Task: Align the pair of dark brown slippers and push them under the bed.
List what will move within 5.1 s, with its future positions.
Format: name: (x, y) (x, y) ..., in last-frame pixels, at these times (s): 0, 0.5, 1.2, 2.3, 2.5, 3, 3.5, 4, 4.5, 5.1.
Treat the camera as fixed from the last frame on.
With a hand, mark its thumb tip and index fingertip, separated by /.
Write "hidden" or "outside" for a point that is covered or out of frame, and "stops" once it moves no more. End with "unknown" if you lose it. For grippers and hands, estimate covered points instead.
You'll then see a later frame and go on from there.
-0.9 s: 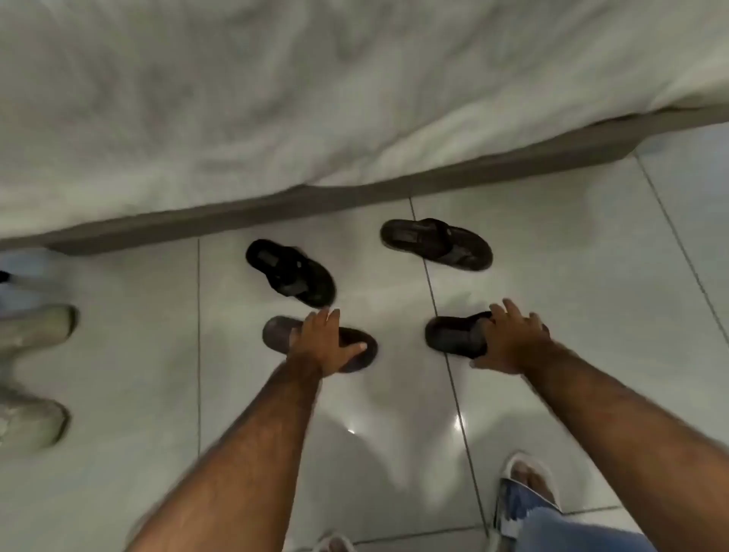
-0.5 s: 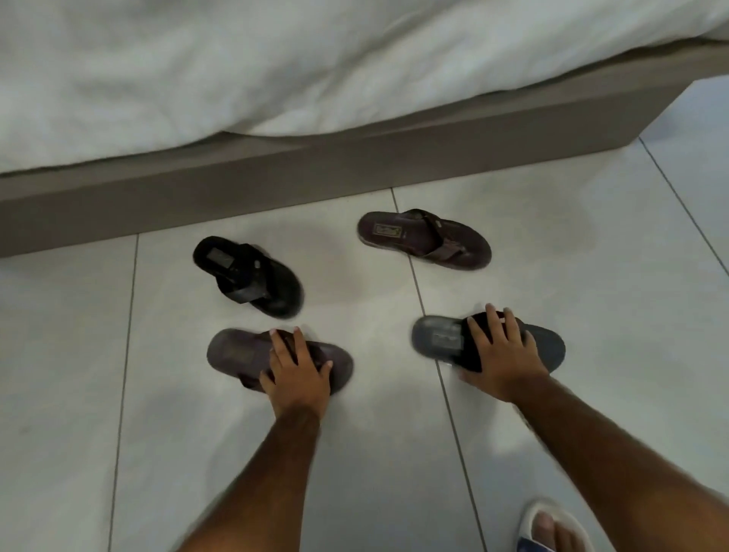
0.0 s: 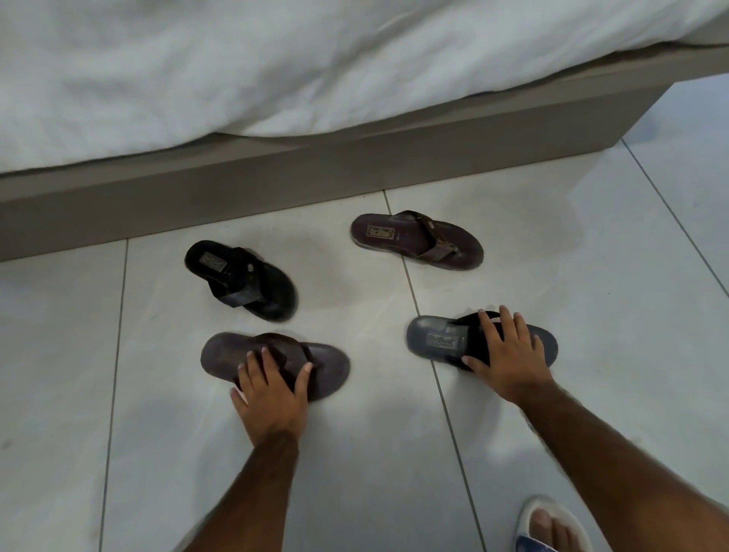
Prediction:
dark brown slipper: (276, 364) (323, 335) (404, 277) (401, 277) (403, 278) (402, 276) (430, 263) (460, 252) (471, 228) (479, 233)
dark brown slipper: (417, 240) (417, 240) (417, 240) (417, 240) (417, 240) (419, 231) (452, 224) (510, 231) (515, 217) (520, 224)
black slipper: (482, 343) (484, 356) (465, 353) (314, 349) (275, 326) (257, 311) stops
left hand: (306, 368)/(263, 354) (349, 333)/(320, 326) (411, 289)/(392, 267) (284, 354)/(275, 341) (244, 330)/(231, 316) (411, 284)/(384, 285) (470, 306)/(431, 263) (470, 300)/(458, 237) (493, 271)/(465, 213) (501, 276)/(474, 221)
right hand: (463, 355)/(484, 311) (470, 368)/(482, 320) (464, 352)/(468, 316) (437, 312)/(448, 288) (438, 313)/(449, 288) (449, 256)/(459, 242) (457, 261)/(478, 239) (488, 271)/(511, 252) (526, 261)/(525, 239) (532, 270)/(529, 242)

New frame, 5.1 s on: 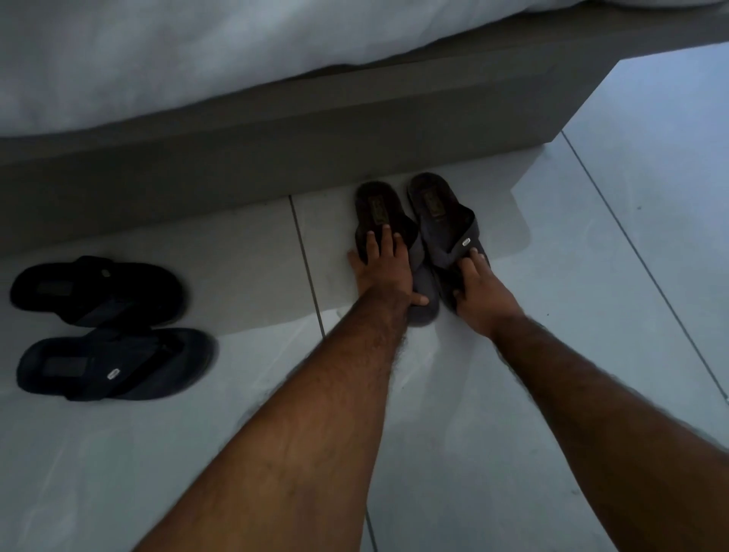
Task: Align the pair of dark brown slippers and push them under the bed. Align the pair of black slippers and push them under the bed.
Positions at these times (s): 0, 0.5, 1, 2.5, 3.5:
dark brown slipper: (395, 253) (397, 273) (368, 275) stops
dark brown slipper: (448, 238) (448, 253) (437, 258) stops
black slipper: (116, 364) (116, 364) (116, 364) (162, 319) (178, 325)
black slipper: (99, 293) (99, 293) (99, 293) (231, 295) (247, 304)
left hand: (427, 302)/(395, 234) (429, 328)/(398, 247) (213, 311)/(145, 291) (188, 347)/(159, 318) (202, 348)/(181, 319)
right hand: (461, 294)/(459, 259) (459, 313)/(463, 285) (290, 290)/(284, 261) (229, 348)/(227, 282) (267, 368)/(240, 302)

